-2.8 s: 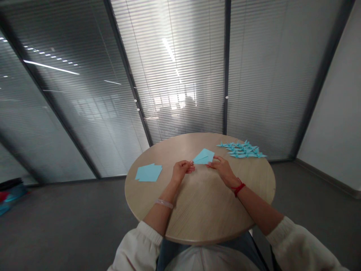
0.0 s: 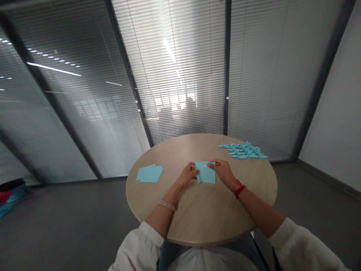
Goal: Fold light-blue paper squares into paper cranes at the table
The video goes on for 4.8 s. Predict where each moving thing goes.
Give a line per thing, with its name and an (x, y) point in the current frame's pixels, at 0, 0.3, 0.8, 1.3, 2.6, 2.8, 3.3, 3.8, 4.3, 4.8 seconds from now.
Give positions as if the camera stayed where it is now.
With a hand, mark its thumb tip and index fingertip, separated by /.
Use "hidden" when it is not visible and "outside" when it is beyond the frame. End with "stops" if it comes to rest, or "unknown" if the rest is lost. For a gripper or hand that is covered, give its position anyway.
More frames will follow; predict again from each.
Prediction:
partly folded light-blue paper: (206, 172) (205, 170) (202, 171) (202, 172) (197, 173) (197, 173) (196, 173) (196, 174) (196, 173) (200, 176)
left hand: (201, 171)/(198, 167) (200, 171)/(198, 169) (198, 166)/(197, 165) (198, 166)/(198, 166) (192, 160)/(194, 161) (192, 160)/(194, 162) (192, 160)/(194, 161) (196, 161)/(196, 163) (196, 162)/(195, 162) (203, 167)/(201, 166)
right hand: (208, 164)/(208, 163) (209, 163)/(209, 161) (206, 168)/(205, 164) (207, 165)/(205, 162) (204, 171)/(198, 169) (204, 172)/(198, 170) (203, 172)/(197, 170) (203, 172)/(198, 171) (205, 171)/(199, 167) (202, 171)/(202, 174)

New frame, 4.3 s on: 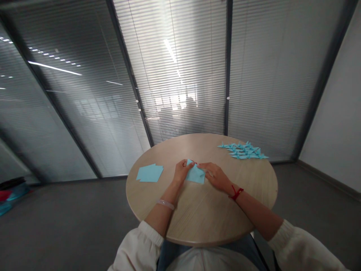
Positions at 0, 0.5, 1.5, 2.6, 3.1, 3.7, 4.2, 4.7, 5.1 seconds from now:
partly folded light-blue paper: (196, 174) (200, 177) (201, 179) (201, 181) (201, 180) (201, 180) (201, 182) (199, 179) (200, 179)
left hand: (196, 163)/(194, 163) (203, 168)/(201, 167) (200, 165)/(202, 169) (203, 169)/(201, 169) (198, 164)/(201, 168) (204, 171)/(201, 169) (203, 170)/(201, 169) (199, 167)/(197, 164) (199, 167)/(196, 164)
right hand: (204, 172)/(199, 168) (202, 172)/(202, 175) (202, 173)/(203, 177) stops

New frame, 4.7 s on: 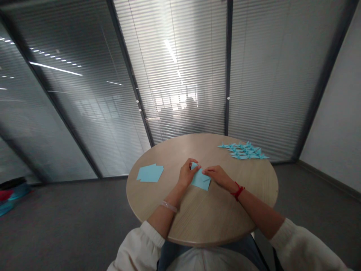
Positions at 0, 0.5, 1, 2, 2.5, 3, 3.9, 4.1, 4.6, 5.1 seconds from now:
partly folded light-blue paper: (200, 178) (201, 178) (198, 176) (199, 175) (205, 174) (207, 173) (206, 179) (205, 180) (197, 165) (196, 165)
left hand: (200, 167)/(198, 164) (200, 167)/(197, 163) (197, 165)/(194, 163) (196, 164)/(192, 161) (199, 166)/(195, 164) (201, 168)/(198, 165) (204, 171)/(201, 177) (205, 172)/(200, 180) (194, 162)/(194, 167) (197, 164)/(197, 165)
right hand: (203, 172)/(205, 178) (203, 172)/(205, 178) (203, 172)/(204, 177) (206, 170)/(206, 175) (210, 164)/(209, 167) (212, 162)/(211, 164) (207, 166)/(206, 170) (207, 166)/(206, 171) (206, 169)/(202, 162) (203, 172)/(200, 171)

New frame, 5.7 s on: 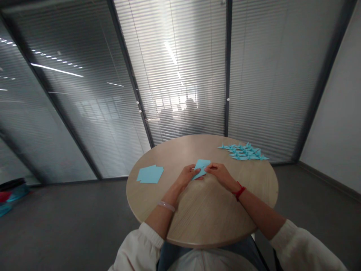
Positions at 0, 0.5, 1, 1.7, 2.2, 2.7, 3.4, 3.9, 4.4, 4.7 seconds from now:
partly folded light-blue paper: (201, 168) (202, 168) (202, 169) (203, 169) (206, 165) (209, 161) (207, 163) (208, 162) stops
left hand: (203, 170)/(203, 169) (205, 172)/(204, 171) (204, 173)/(204, 173) (205, 173)/(204, 174) (204, 172)/(200, 163) (200, 168)/(198, 166) (202, 171)/(198, 163) stops
right hand: (206, 169)/(206, 171) (205, 170)/(208, 170) (205, 172)/(208, 161) (205, 171)/(207, 165) (209, 166)/(210, 164) (212, 163)/(213, 160) (210, 163)/(213, 161) (211, 162)/(213, 160) stops

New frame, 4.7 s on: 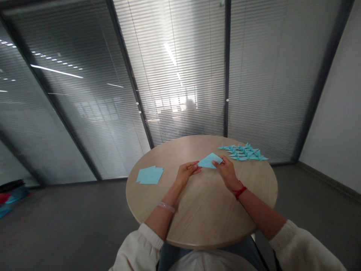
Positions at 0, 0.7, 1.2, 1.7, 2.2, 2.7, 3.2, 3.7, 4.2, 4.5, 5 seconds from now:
partly folded light-blue paper: (210, 161) (209, 162) (208, 165) (206, 167) (205, 167) (202, 163) (204, 164) (203, 163) (202, 162) (206, 160) (206, 160)
left hand: (198, 166)/(199, 163) (202, 169)/(202, 167) (206, 174)/(205, 175) (208, 179)/(206, 180) (208, 178)/(206, 182) (205, 173)/(204, 176) (206, 174)/(205, 177) (205, 173)/(204, 176) stops
right hand: (213, 162)/(215, 159) (212, 162)/(214, 158) (210, 165)/(212, 160) (209, 167)/(210, 161) (208, 168)/(210, 160) (206, 171)/(208, 158) (206, 172)/(208, 161) (208, 168)/(209, 160) (210, 165)/(210, 159) (213, 162)/(214, 157) (208, 166)/(212, 159)

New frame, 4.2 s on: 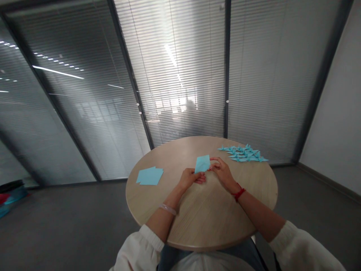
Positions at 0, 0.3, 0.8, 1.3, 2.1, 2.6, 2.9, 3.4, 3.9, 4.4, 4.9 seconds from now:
partly folded light-blue paper: (202, 163) (206, 161) (206, 161) (205, 159) (205, 162) (205, 164) (205, 164) (202, 166) (204, 177) (206, 175) (207, 173)
left hand: (205, 173)/(204, 176) (204, 172)/(203, 177) (204, 172)/(203, 177) (203, 171)/(201, 176) (204, 173)/(199, 163) (201, 171)/(196, 158) (199, 167)/(194, 158) (197, 165)/(197, 166) (201, 172)/(198, 177) (203, 177)/(200, 177) (202, 176)/(200, 172)
right hand: (210, 167)/(210, 161) (213, 163)/(215, 158) (208, 167)/(212, 160) (208, 168)/(213, 157) (206, 171)/(209, 161) (205, 173)/(207, 162) (206, 172)/(209, 161) (205, 174)/(207, 164) (206, 170)/(206, 162) (207, 170)/(206, 165) (211, 165)/(211, 161)

